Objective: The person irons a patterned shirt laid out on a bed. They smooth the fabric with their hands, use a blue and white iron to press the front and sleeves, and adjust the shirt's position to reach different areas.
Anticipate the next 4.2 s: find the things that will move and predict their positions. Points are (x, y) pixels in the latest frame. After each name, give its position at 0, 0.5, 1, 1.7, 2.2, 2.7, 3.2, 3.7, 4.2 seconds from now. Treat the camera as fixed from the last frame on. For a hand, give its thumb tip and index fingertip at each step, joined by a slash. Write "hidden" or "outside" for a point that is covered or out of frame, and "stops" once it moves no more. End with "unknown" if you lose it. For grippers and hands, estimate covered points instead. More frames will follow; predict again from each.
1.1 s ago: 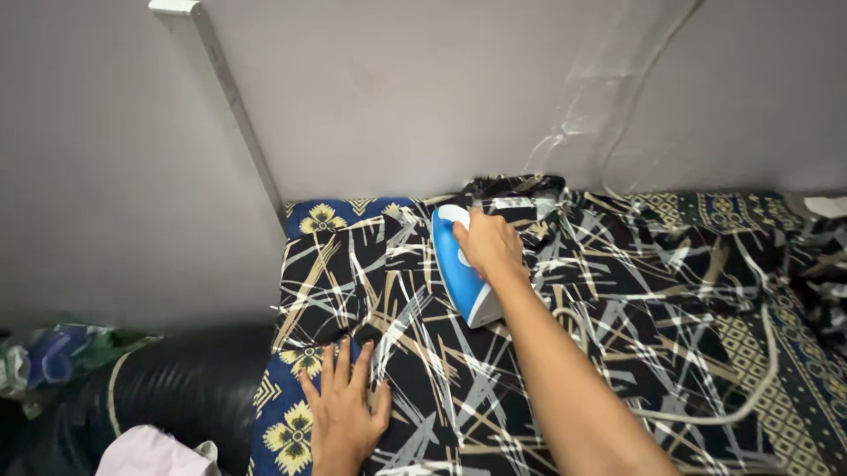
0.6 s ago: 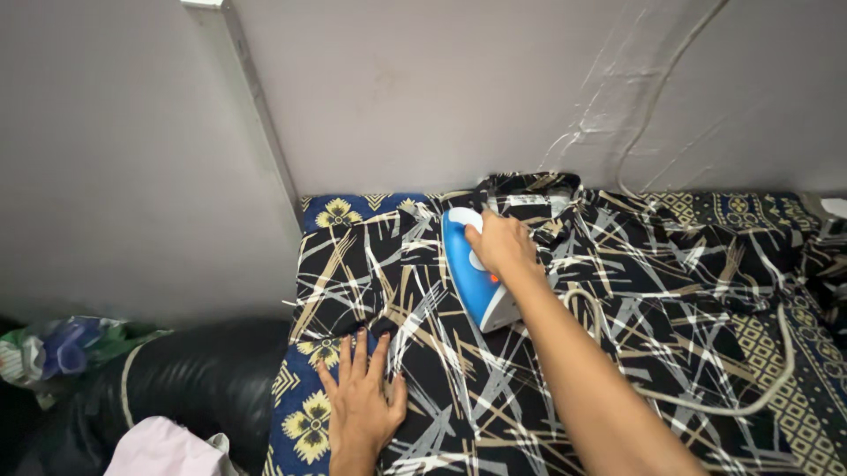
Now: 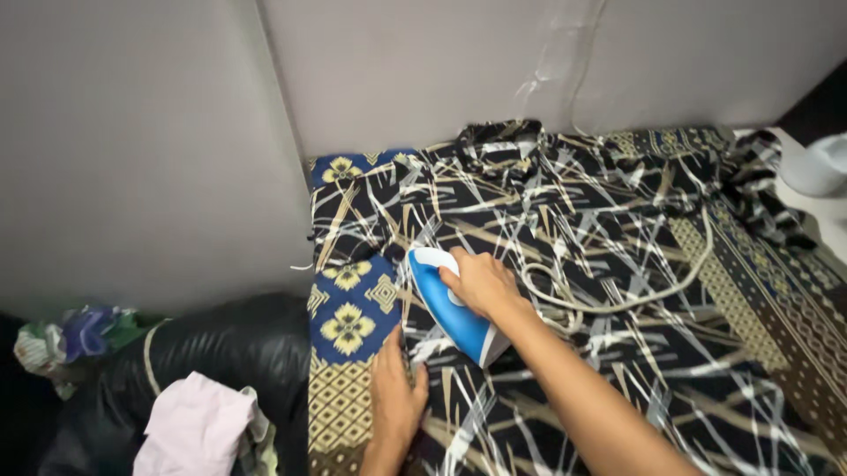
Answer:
blue and white iron: (457, 305) (459, 407) (453, 428) (448, 407) (451, 448) (462, 418) (452, 358) (441, 259) (446, 287)
left hand: (419, 365)/(394, 328) outside/(390, 424) outside (370, 422)/(351, 383) (360, 421)/(346, 382) (362, 425)/(348, 386) (367, 398)/(356, 377) (373, 387)/(352, 349) (371, 386)/(350, 349)
right hand: (440, 270)/(455, 261) (441, 365)/(457, 347) (441, 389)/(451, 358) (434, 368)/(452, 346) (435, 410)/(450, 379) (450, 373)/(473, 359) (439, 318)/(455, 303) (423, 223)/(441, 216) (429, 252)/(444, 244)

